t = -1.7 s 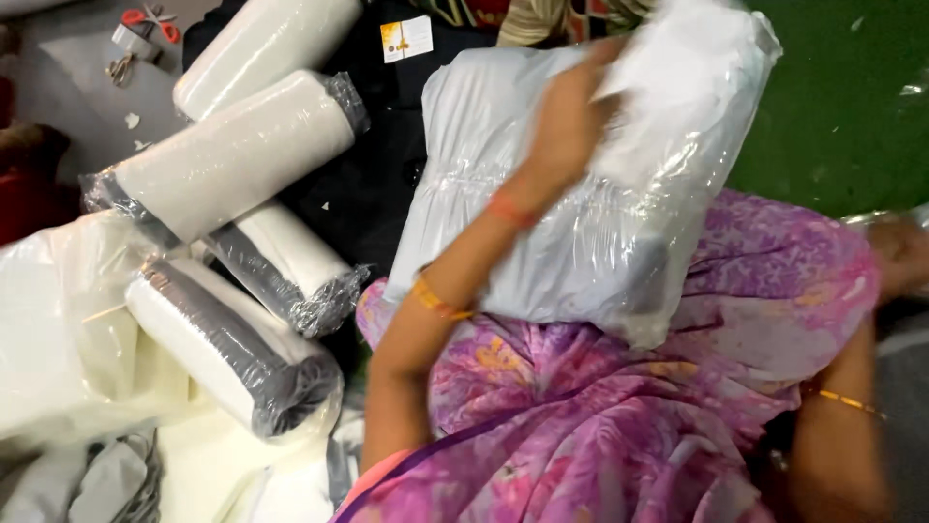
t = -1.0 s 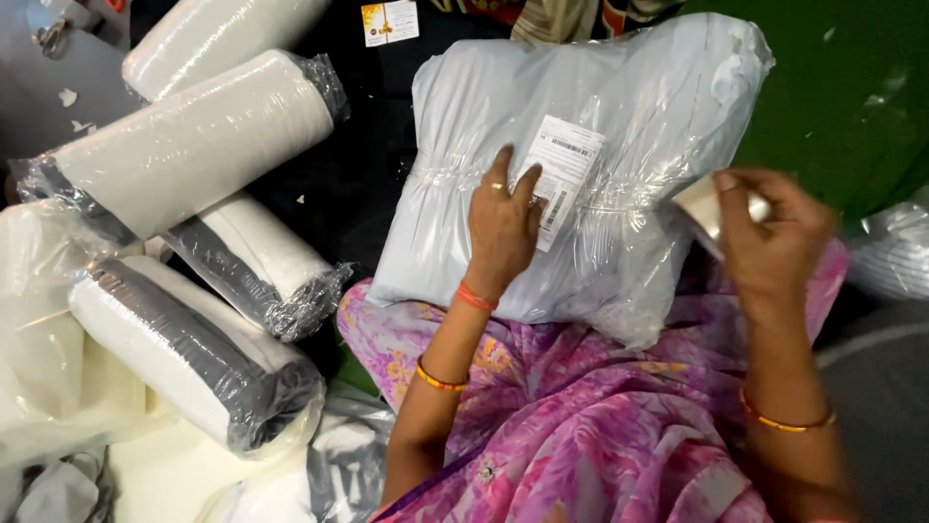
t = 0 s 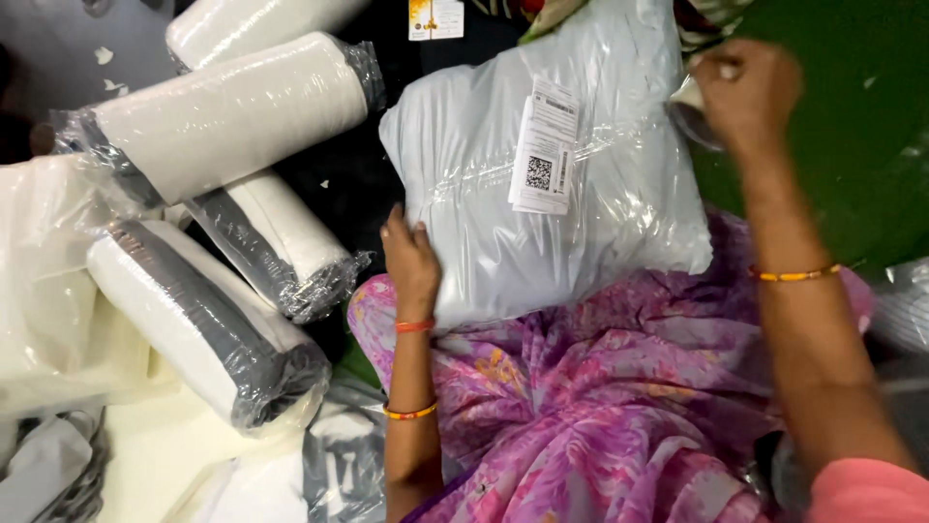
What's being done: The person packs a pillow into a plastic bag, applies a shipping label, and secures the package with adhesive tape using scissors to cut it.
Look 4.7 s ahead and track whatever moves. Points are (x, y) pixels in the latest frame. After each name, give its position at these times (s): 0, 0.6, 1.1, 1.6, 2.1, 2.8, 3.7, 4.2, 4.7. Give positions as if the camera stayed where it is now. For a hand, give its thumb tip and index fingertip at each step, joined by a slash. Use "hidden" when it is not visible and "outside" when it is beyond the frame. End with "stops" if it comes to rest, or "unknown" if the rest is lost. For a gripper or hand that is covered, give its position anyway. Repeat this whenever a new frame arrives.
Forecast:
white shipping label: (546, 153) (508, 164) (532, 169) (547, 163) (555, 156) (539, 183) (548, 160) (581, 135) (581, 135)
roll of clear tape: (700, 110) (712, 164) (583, 176) (629, 220) (642, 234) (630, 267) (627, 269) (593, 271) (593, 342)
left hand: (420, 220)/(399, 204) (517, 190)/(482, 168) (539, 199)/(516, 120) (553, 189)/(529, 120) (562, 191)/(521, 171) (552, 118)/(563, 105) (574, 200)/(537, 147) (582, 218)/(572, 222) outside
right hand: (706, 68)/(708, 65) (719, 136)/(718, 132) (574, 152)/(579, 150) (637, 181)/(631, 184) (658, 196)/(649, 195) (634, 243)/(627, 237) (632, 240)/(621, 234) (594, 293)/(663, 216) (590, 381)/(614, 307)

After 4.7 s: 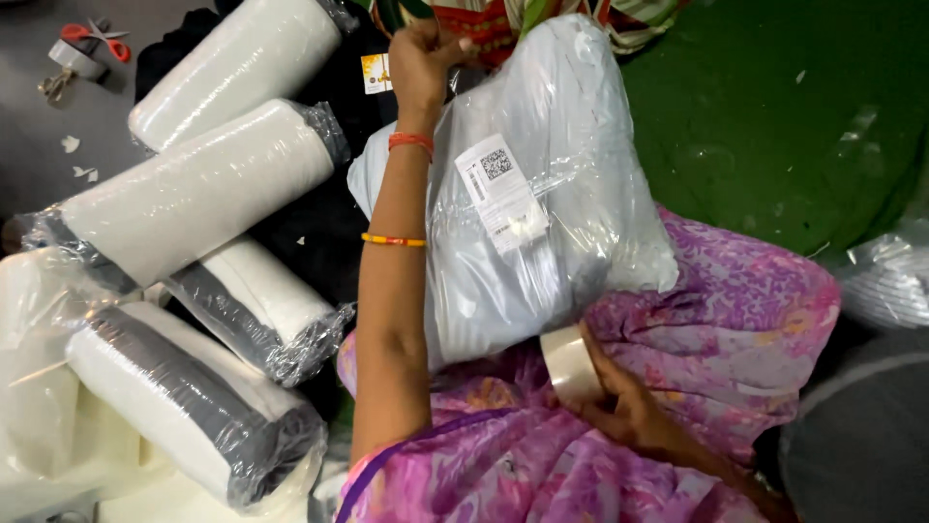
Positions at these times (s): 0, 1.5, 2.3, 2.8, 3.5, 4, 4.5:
roll of clear tape: (572, 365) (568, 321) (566, 321) (533, 328) (544, 336) stops
left hand: (470, 41)/(455, 55) (561, 307)/(573, 282) (580, 293)/(576, 278) (516, 353)/(509, 342) (173, 108)/(172, 106) (171, 119)/(157, 120) (169, 115)/(134, 107)
right hand: (574, 405)/(584, 328) (563, 311)/(572, 289) (556, 315)/(560, 290) (540, 333)/(544, 304) (550, 242)/(551, 221) (554, 229)/(554, 222) (547, 225)/(549, 219)

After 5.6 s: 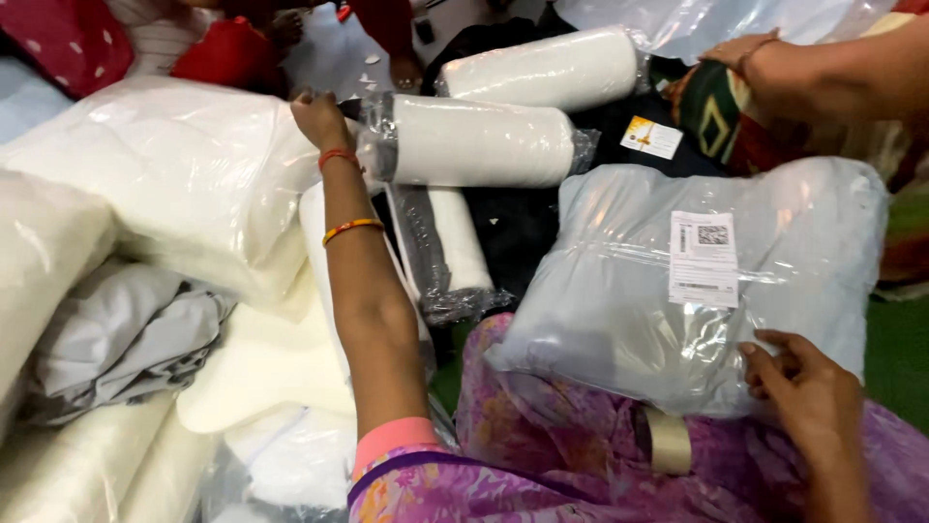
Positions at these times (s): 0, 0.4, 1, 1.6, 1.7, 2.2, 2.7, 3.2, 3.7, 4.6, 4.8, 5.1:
orange-handled scissors: (344, 12) (344, 12) (344, 12) (344, 12) (293, 105) (621, 255) (707, 331) (726, 375) (742, 478) (773, 474) (776, 473) (715, 437)
left hand: (331, 91)/(312, 88) (322, 109)/(321, 118) (325, 116)/(317, 132) (308, 105)/(300, 108) (297, 102)/(301, 96) (586, 296)/(601, 283) (662, 365)/(662, 333) (714, 383)/(711, 370) (706, 464)/(708, 449) (656, 432)/(666, 412) (649, 424)/(663, 415) (657, 425)/(667, 423)
right hand: (746, 351)/(761, 338) (738, 345)/(755, 350) (734, 341)/(771, 344) (742, 340)/(786, 345) (744, 335)/(787, 343) (688, 344)/(728, 286) (810, 362)/(824, 350) (753, 427)/(792, 402) (722, 495)/(739, 474) (777, 511)/(796, 483) (784, 509)/(800, 500) (730, 471)/(734, 455)

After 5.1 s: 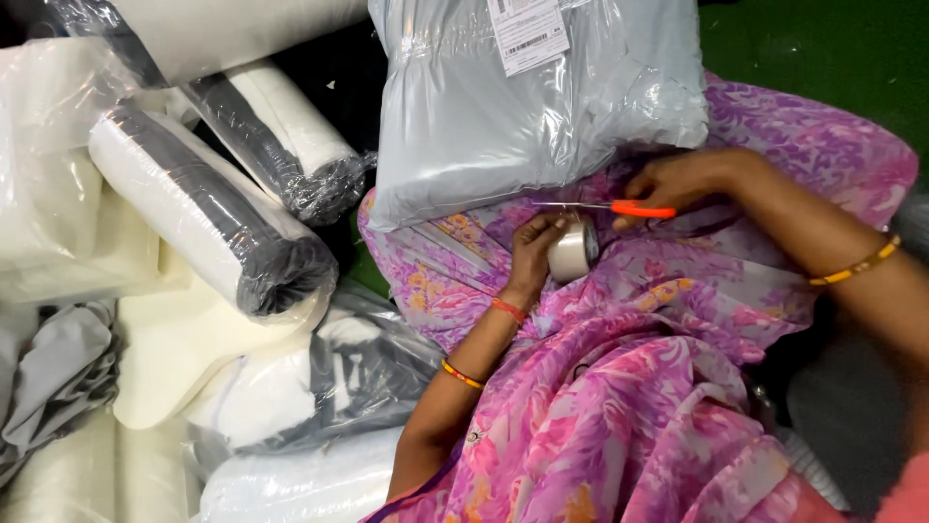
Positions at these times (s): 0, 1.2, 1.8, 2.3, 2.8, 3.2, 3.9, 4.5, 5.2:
roll of clear tape: (572, 248) (399, 301) (495, 207) (496, 115) (540, 132) (545, 208) (562, 250) (560, 229) (549, 252)
orange-handled scissors: (613, 208) (548, 205) (562, 268) (614, 166) (628, 140) (649, 215) (610, 274) (603, 251) (572, 242)
left hand: (562, 224)/(572, 218) (360, 276)/(365, 269) outside outside outside outside outside outside (549, 43)/outside
right hand: (627, 231)/(636, 215) (546, 241)/(540, 220) (540, 256)/(542, 226) (555, 179)/(579, 159) (558, 188)/(582, 142) (565, 255)/(570, 218) (607, 319)/(612, 294) (569, 274)/(588, 241) (548, 252)/(564, 236)

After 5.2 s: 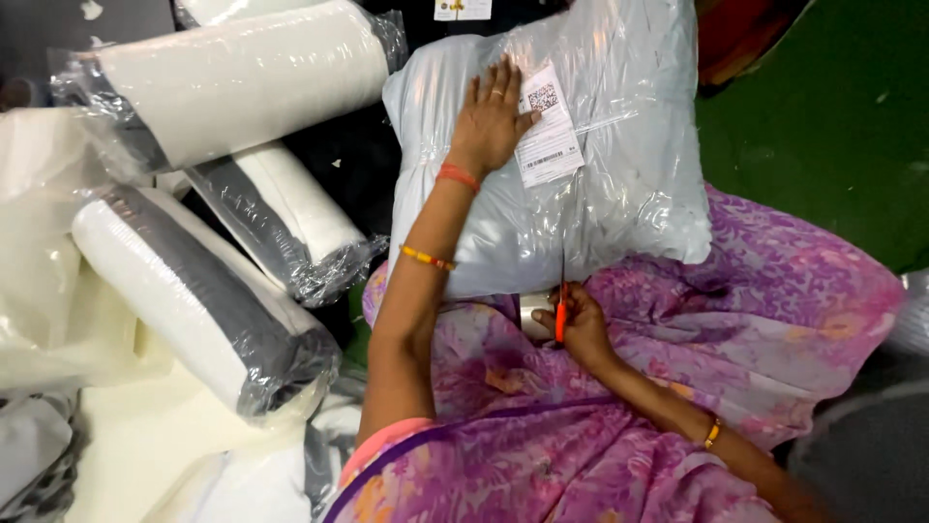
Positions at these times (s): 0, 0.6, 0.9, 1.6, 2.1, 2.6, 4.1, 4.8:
roll of clear tape: (539, 315) (531, 298) (539, 308) (555, 340) (534, 370) (530, 322) hidden hidden
orange-handled scissors: (560, 305) (633, 284) (628, 308) (592, 302) (609, 320) hidden hidden hidden
left hand: (542, 122)/(514, 69) (534, 318)/(509, 287) (536, 305)/(519, 285) (540, 314)/(547, 307) (541, 338)/(547, 334) (539, 303)/(538, 294) (550, 314)/(552, 305) (554, 323)/(554, 316)
right hand: (537, 314)/(553, 299) (629, 301)/(620, 293) (636, 348)/(644, 317) (607, 330)/(622, 314) (620, 319)/(637, 308) (474, 146)/(474, 93) (474, 88)/(484, 59) (497, 160)/(523, 101)

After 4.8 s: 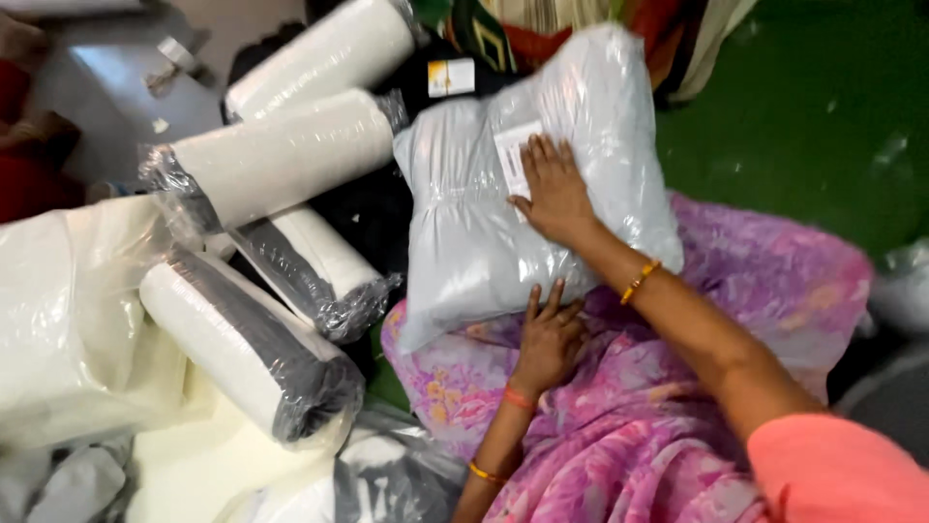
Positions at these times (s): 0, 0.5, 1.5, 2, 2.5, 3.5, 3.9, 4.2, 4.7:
pillow in grey plastic bag: (534, 189) (534, 189) (555, 205) (611, 222) (536, 76) outside outside outside hidden
white shipping label: (520, 163) (520, 163) (552, 181) (603, 217) (484, 110) hidden hidden hidden hidden
roll of clear tape: hidden (513, 328) (397, 275) (415, 341) (396, 326) (532, 274) (586, 267) (608, 256) (559, 265)
left hand: (582, 330)/(581, 324) (493, 300)/(503, 293) (389, 240)/(405, 245) (412, 297)/(417, 298) (364, 280)/(375, 274) (495, 249)/(505, 242) (555, 240)/(563, 236) (587, 226)/(591, 225) (530, 228)/(528, 231)
right hand: (509, 188)/(525, 136) (614, 223)/(611, 186) (668, 136)/(642, 154) (749, 182)/(741, 186) outside (547, 296)/(540, 231) (601, 307)/(600, 278) (622, 295)/(623, 274) (569, 278)/(579, 277)

